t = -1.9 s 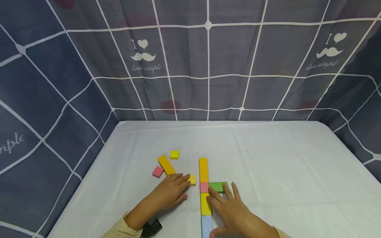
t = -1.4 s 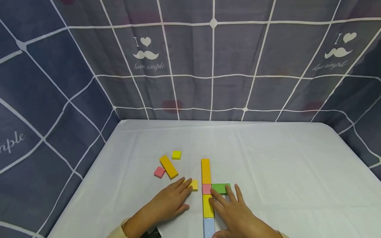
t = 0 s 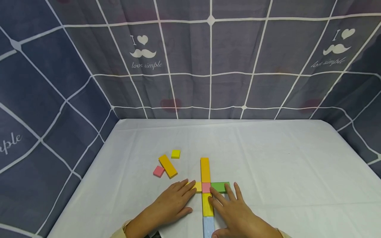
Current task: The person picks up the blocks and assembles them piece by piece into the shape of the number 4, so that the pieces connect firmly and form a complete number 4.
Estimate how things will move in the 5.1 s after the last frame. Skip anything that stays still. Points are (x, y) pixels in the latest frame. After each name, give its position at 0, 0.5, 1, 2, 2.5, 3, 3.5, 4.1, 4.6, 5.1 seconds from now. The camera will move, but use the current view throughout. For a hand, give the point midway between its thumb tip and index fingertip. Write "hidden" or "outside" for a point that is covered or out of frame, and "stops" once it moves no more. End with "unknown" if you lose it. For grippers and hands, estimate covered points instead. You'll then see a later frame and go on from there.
small pink square block: (158, 171) (158, 171) (158, 171) (160, 174) (161, 176) (165, 182) (173, 185) (177, 186) stops

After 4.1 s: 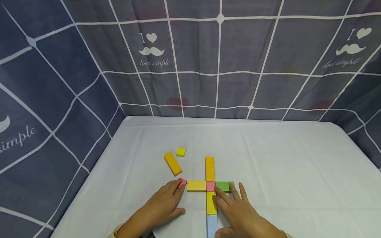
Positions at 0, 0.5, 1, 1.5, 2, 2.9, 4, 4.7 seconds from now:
long orange-yellow block: (173, 163) (173, 163) (173, 163) (173, 163) (174, 164) (186, 163) (190, 167) (190, 168)
left hand: (183, 200) (183, 200) (182, 199) (176, 183) (178, 178) (187, 179) (189, 179) (189, 183)

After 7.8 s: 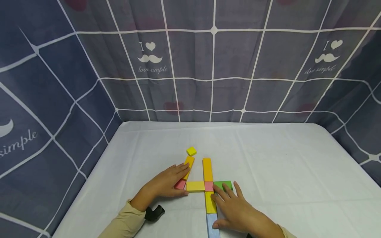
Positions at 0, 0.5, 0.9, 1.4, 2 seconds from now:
right hand: (212, 217) (208, 187) (189, 162) (190, 164) (191, 165)

